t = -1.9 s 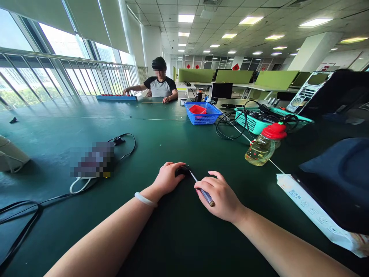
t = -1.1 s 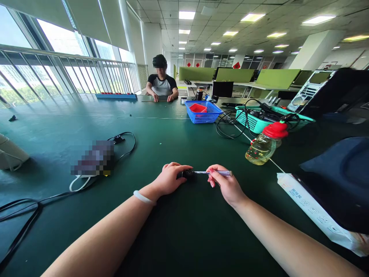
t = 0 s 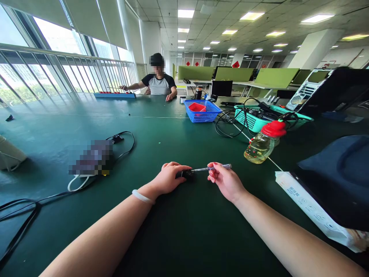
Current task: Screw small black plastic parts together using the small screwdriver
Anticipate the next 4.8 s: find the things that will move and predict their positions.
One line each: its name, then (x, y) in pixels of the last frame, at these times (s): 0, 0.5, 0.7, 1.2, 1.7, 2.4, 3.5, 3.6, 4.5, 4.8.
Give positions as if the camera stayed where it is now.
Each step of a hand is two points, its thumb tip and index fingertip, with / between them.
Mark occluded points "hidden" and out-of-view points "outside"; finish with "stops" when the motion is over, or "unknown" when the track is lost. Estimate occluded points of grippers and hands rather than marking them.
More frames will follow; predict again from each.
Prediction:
small screwdriver with clear handle: (211, 168) (209, 166) (211, 167) (210, 167) (211, 168) (210, 168) (211, 169) (211, 169) (212, 174) (203, 187)
small black plastic clip with screws: hidden hidden hidden hidden hidden hidden (193, 180) (192, 181) (193, 193) (193, 193)
right hand: (213, 163)/(209, 166) (214, 162)/(212, 164) (216, 162)/(214, 165) (214, 161)/(214, 165) (215, 160)/(214, 165) (214, 162)/(214, 165) (215, 161)/(216, 166) (214, 162)/(215, 167) (207, 174)/(209, 175) (200, 188)/(198, 190)

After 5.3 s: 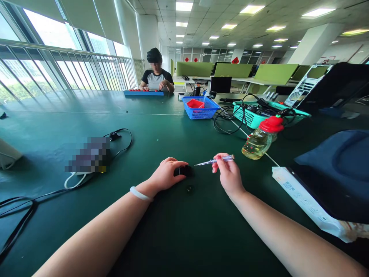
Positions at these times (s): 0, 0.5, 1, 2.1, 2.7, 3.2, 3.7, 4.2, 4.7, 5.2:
small screwdriver with clear handle: (215, 161) (208, 166) (208, 176) (205, 170) (214, 165) (213, 165) (212, 164) (208, 168) stops
black plastic housing: (185, 171) (186, 171) (186, 171) (186, 172) (187, 168) (188, 171) (188, 171) (190, 185) (140, 191) (86, 197)
black plastic cover piece: hidden hidden hidden hidden (183, 161) (174, 161) hidden hidden hidden hidden
left hand: (185, 177)/(189, 165) (185, 178)/(190, 166) (186, 178)/(189, 166) (186, 178)/(190, 166) (183, 166)/(186, 157) (173, 162)/(175, 157) (188, 170)/(188, 158) (204, 196)/(193, 184) (154, 200)/(147, 198) (86, 189)/(84, 184)
right hand: (215, 157)/(214, 160) (207, 164)/(205, 167) (208, 174)/(205, 176) (202, 169)/(200, 170) (211, 167)/(207, 164) (211, 166)/(207, 162) (211, 166)/(207, 161) (208, 170)/(204, 166) stops

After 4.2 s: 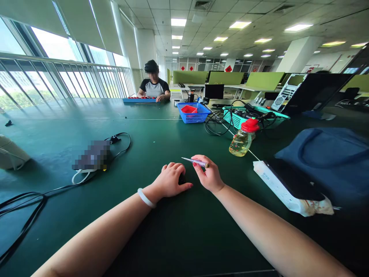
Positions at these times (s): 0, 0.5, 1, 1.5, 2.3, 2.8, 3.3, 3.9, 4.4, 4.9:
black plastic housing: (182, 178) (139, 183) (92, 189) stops
left hand: (193, 187)/(185, 178) (150, 192)/(145, 191) (93, 182)/(91, 179) (71, 181)/(76, 178) (70, 184)/(77, 175) (75, 186)/(82, 173) (84, 184)/(88, 177) (86, 184)/(83, 178) (82, 183)/(82, 178) (85, 179)/(81, 181)

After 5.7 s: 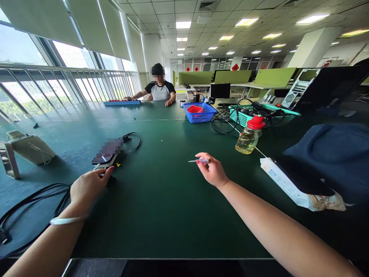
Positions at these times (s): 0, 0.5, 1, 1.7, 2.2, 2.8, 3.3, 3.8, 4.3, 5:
small screwdriver with clear handle: (199, 160) (199, 160) (200, 160) (200, 161) (199, 161) (204, 156) (148, 190) (170, 171) (205, 156) (207, 158)
left hand: (112, 168)/(106, 171) (107, 169)/(103, 174) (99, 182)/(97, 177) (114, 175)/(108, 171) unknown
right hand: (197, 161)/(194, 158) (198, 160)/(195, 158) (197, 161)/(195, 158) (198, 161)/(195, 158) (197, 161)/(194, 158) (200, 159)/(195, 157) (159, 198)/(152, 202) (173, 182)/(169, 179) (214, 144)/(203, 157) (209, 146)/(206, 161)

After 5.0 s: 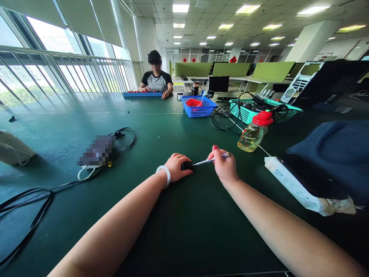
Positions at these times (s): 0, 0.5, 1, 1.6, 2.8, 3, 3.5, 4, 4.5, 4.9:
small screwdriver with clear handle: (212, 159) (210, 166) (196, 189) (212, 159) (202, 178) (200, 181) (207, 163) (191, 185) (206, 162) (201, 173)
right hand: (215, 145)/(210, 162) (202, 158)/(204, 171) (184, 185)/(192, 188) (214, 144)/(213, 158) (194, 173)/(198, 181) (191, 177)/(195, 183) (202, 151)/(203, 164) (182, 179)/(186, 183) (201, 152)/(202, 165) (191, 167)/(195, 176)

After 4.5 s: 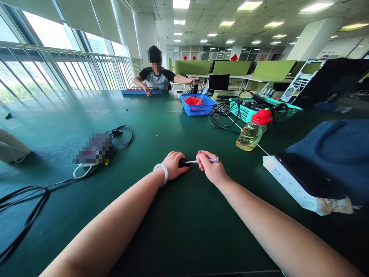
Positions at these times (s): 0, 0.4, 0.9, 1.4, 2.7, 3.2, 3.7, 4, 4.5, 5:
small screwdriver with clear handle: (203, 161) (197, 172) (189, 181) (191, 181) (197, 173) (204, 161) (206, 159) (205, 159) (208, 154) (207, 153)
small black plastic clip with screws: hidden hidden hidden hidden hidden hidden hidden hidden (187, 154) (192, 143)
right hand: (198, 150)/(199, 163) (187, 165)/(191, 175) (179, 176)/(185, 181) (182, 175)/(189, 180) (187, 170)/(191, 175) (196, 157)/(198, 158) (199, 154)/(201, 157) (199, 152)/(199, 157) (205, 145)/(205, 152) (205, 146)/(202, 152)

